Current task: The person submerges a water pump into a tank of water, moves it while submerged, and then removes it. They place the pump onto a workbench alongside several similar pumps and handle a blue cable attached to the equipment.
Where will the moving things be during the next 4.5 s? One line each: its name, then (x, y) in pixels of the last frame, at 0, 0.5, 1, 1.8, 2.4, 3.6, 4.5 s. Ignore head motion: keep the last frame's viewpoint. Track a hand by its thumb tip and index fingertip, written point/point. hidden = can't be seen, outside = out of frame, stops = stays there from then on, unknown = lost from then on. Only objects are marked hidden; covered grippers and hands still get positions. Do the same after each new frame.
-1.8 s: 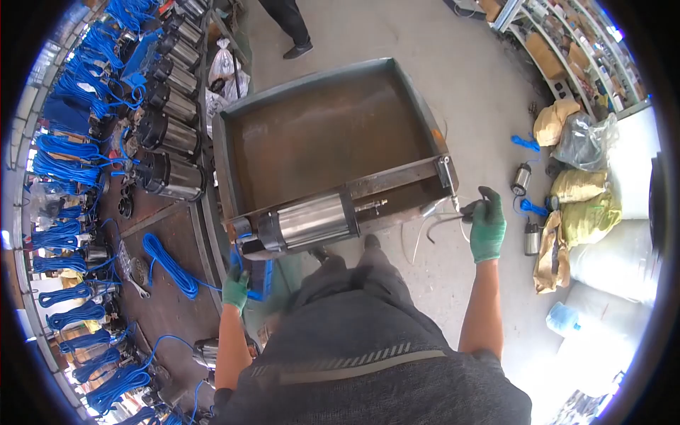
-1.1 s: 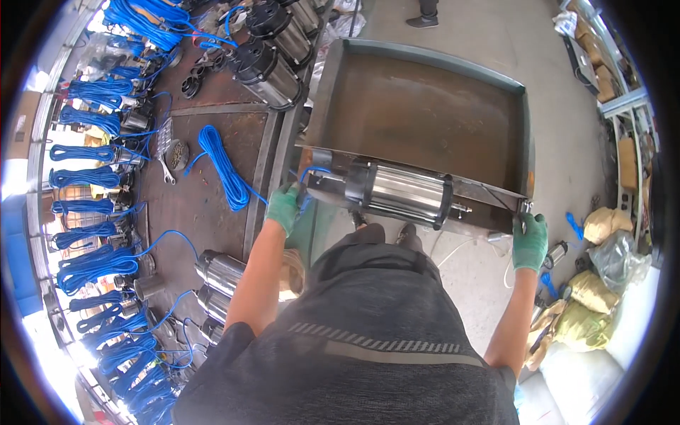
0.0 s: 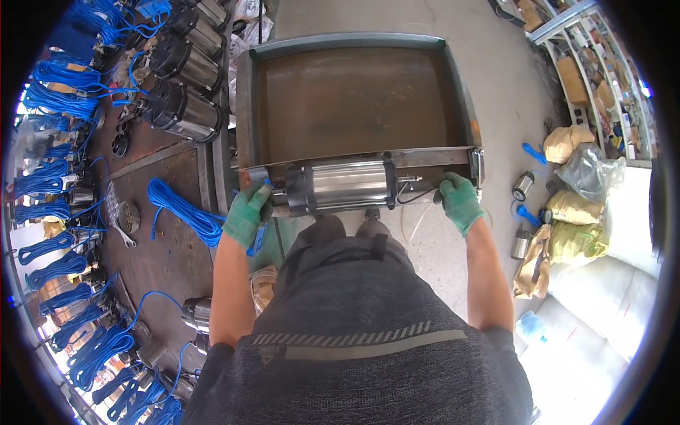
steel and black water pump: (340, 186) (339, 186) (338, 184) (315, 111) (342, 120) stops
metal lifting hook: (419, 197) (422, 179) (433, 173) (419, 101) (412, 112) (408, 126) (409, 127)
left hand: (268, 185)/(272, 199) (257, 180)/(265, 192) (231, 185)/(236, 202) (224, 113)/(229, 127) (274, 113)/(278, 122) (276, 135)/(267, 144) (278, 134)/(269, 142)
right hand: (441, 182)/(433, 185) (440, 167)/(428, 164) (457, 156)/(443, 152) (448, 89)/(436, 84) (427, 102)/(418, 100) (422, 126)/(422, 121) (421, 127)/(421, 121)

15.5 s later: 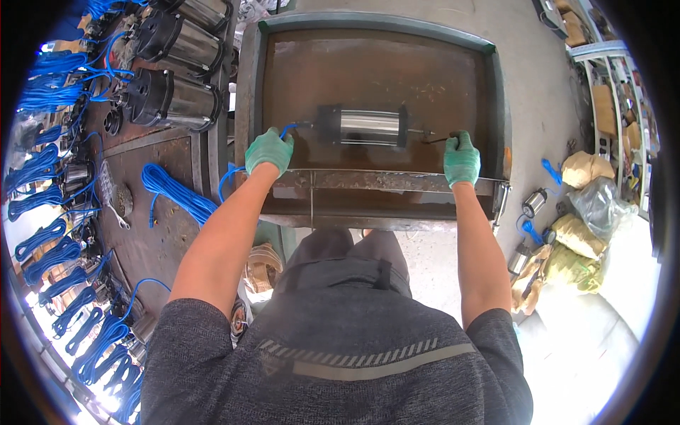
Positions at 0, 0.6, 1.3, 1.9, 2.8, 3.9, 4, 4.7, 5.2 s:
steel and black water pump: (362, 125) (362, 126) (362, 127) (361, 125) (341, 194) (348, 215) stops
metal lifting hook: (438, 140) (438, 140) (439, 139) (433, 129) (491, 189) (441, 262) (445, 262) hidden hidden
right hand: (454, 138)/(454, 136) (451, 138)/(453, 135) (453, 139)/(453, 133) (443, 121)/(437, 114) (534, 181)/(526, 162) (461, 257)/(452, 253) (463, 267)/(455, 260) (459, 219)/(465, 208) (445, 218)/(460, 198)

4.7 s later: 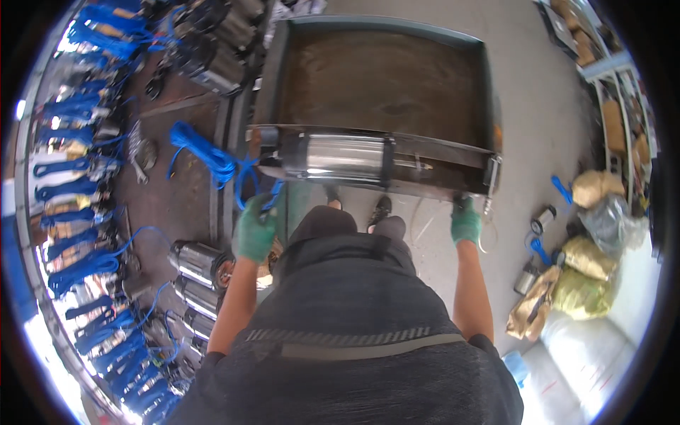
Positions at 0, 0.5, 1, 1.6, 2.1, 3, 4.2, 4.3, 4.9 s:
steel and black water pump: (338, 157) (338, 157) (341, 162) (344, 155) (349, 159) (347, 157) (351, 158) (355, 158) (361, 160)
left hand: (272, 209)/(267, 196) (277, 168)/(275, 149) (279, 166)/(283, 162) (281, 155)/(280, 156) (285, 163)/(289, 169) (286, 162)/(288, 167) (286, 163)/(284, 160) (283, 172)/(286, 155) (282, 178)/(284, 159)
right hand: (456, 203)/(462, 194) (434, 183)/(448, 163) (423, 172)/(424, 164) (419, 162)/(419, 152) (418, 164)/(419, 153) (414, 169)/(419, 155) (429, 167)/(433, 160) (427, 169)/(428, 166) (436, 152)/(434, 161)

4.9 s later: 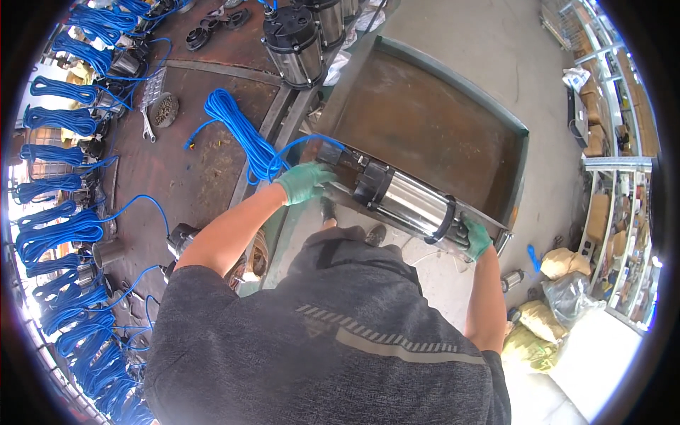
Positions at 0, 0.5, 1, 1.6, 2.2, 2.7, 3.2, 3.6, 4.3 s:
steel and black water pump: (405, 202) (405, 201) (405, 201) (403, 198) (396, 194) stops
left hand: (325, 193)/(333, 176) (335, 181)/(337, 166) (318, 163)/(323, 162) (312, 150)/(315, 144) (316, 182)/(320, 176) (310, 185)/(313, 181) (312, 187)/(315, 183) (308, 189)/(311, 185) (273, 179)/(278, 175)
right hand: (463, 213)/(460, 221) (463, 212)/(463, 222) (463, 213)/(462, 222) (464, 215)/(457, 209) (451, 215)/(448, 209) (446, 222)/(444, 214) (450, 215)/(448, 205) (450, 215)/(448, 206) (492, 245)/(494, 243)

